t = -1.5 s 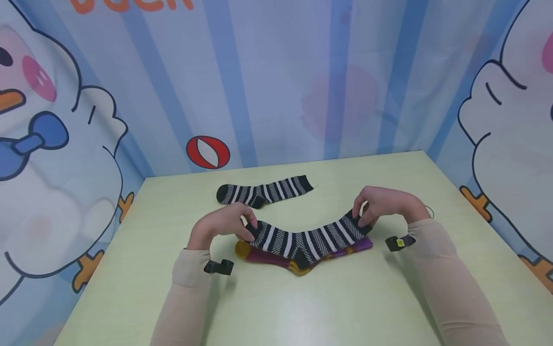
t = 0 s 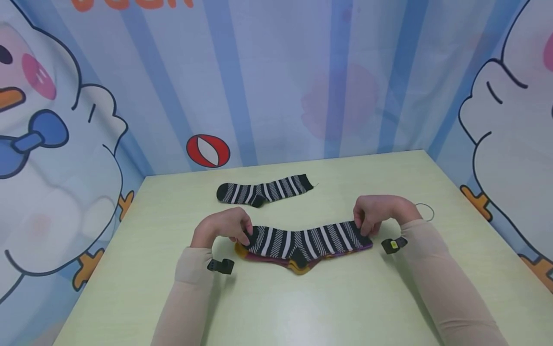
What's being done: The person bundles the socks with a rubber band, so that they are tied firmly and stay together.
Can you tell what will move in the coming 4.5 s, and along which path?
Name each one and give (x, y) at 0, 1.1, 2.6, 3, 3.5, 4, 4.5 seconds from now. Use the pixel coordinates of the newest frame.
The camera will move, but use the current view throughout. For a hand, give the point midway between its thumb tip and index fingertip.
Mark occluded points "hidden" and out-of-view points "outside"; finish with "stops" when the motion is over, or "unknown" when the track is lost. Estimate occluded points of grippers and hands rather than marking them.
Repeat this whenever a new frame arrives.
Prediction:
left hand: (251, 234) (248, 236) (241, 230) (245, 211) (232, 187) (220, 182) (224, 184)
right hand: (355, 226) (355, 227) (351, 220) (331, 205) (309, 181) (303, 172) (301, 176)

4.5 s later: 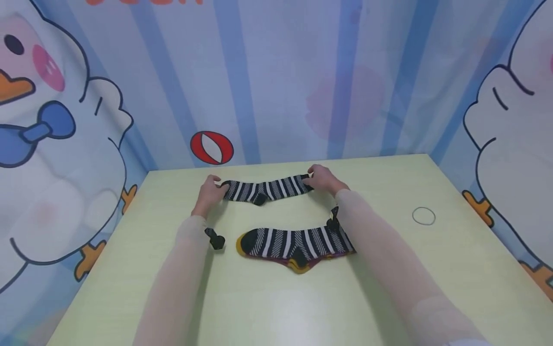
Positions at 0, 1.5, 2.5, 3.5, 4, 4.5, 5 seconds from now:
black and white striped sock: (266, 190) (269, 194) (276, 194) (295, 201) (306, 218) (309, 239) (307, 242)
left hand: (227, 181) (228, 189) (233, 190) (244, 192) (254, 204) (260, 221) (259, 225)
right hand: (303, 176) (304, 179) (315, 177) (339, 185) (353, 199) (354, 211) (350, 216)

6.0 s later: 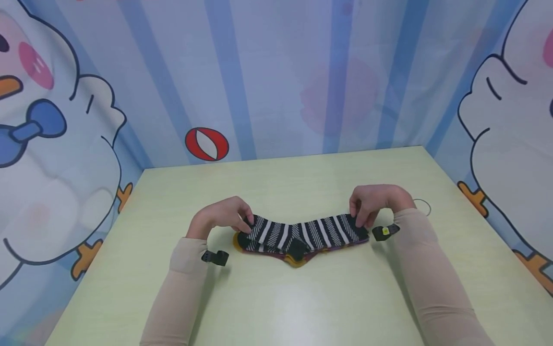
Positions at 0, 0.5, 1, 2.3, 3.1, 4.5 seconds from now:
left hand: (253, 224) (254, 225) (252, 230) (248, 228) (245, 232) (294, 208)
right hand: (349, 217) (350, 220) (351, 220) (350, 220) (350, 220) (365, 190)

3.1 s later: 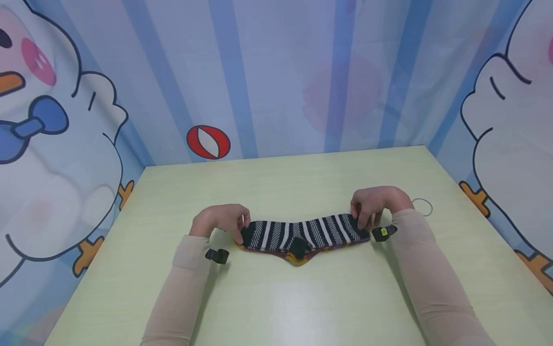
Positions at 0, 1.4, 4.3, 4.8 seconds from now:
purple socks with yellow heels and toes: (302, 260) (302, 260) (287, 255) (284, 254)
left hand: (246, 230) (295, 206) (353, 232) (353, 232)
right hand: (352, 219) (367, 190) unknown

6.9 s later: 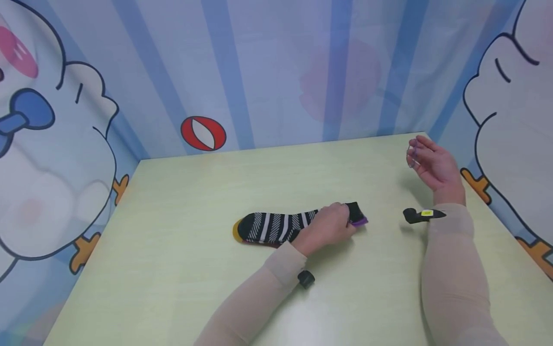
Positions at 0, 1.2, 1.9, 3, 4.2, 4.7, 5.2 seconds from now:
black and white striped sock: (298, 222) (291, 221) (289, 220) (278, 219) (281, 220) stops
purple socks with yellow heels and toes: (275, 246) (308, 247) (303, 249) stops
thin rubber band: (414, 157) (374, 178) (340, 194) hidden hidden hidden hidden
left hand: (342, 224) (332, 213) (328, 213) (323, 205) (317, 217) (319, 221) (325, 221)
right hand: (403, 144) (360, 175) (329, 194) (316, 206) (330, 210) (334, 209) (336, 214)

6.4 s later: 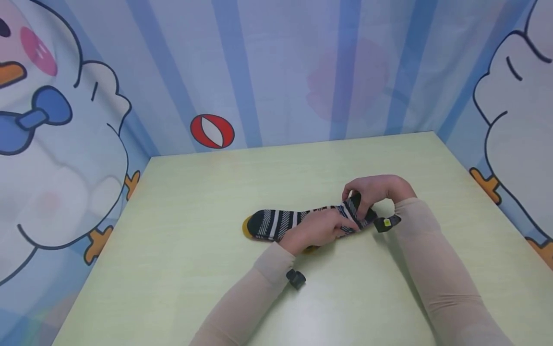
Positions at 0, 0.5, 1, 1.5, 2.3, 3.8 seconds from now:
black and white striped sock: (300, 217) (296, 216) (290, 211) (287, 209) stops
purple socks with yellow heels and toes: (311, 248) (310, 247) (307, 240) (305, 239) stops
left hand: (344, 227) (335, 220) (328, 208) (326, 207) (329, 205) (321, 205)
right hand: (344, 207) (343, 202) (337, 197) (329, 190) (328, 187) (338, 188)

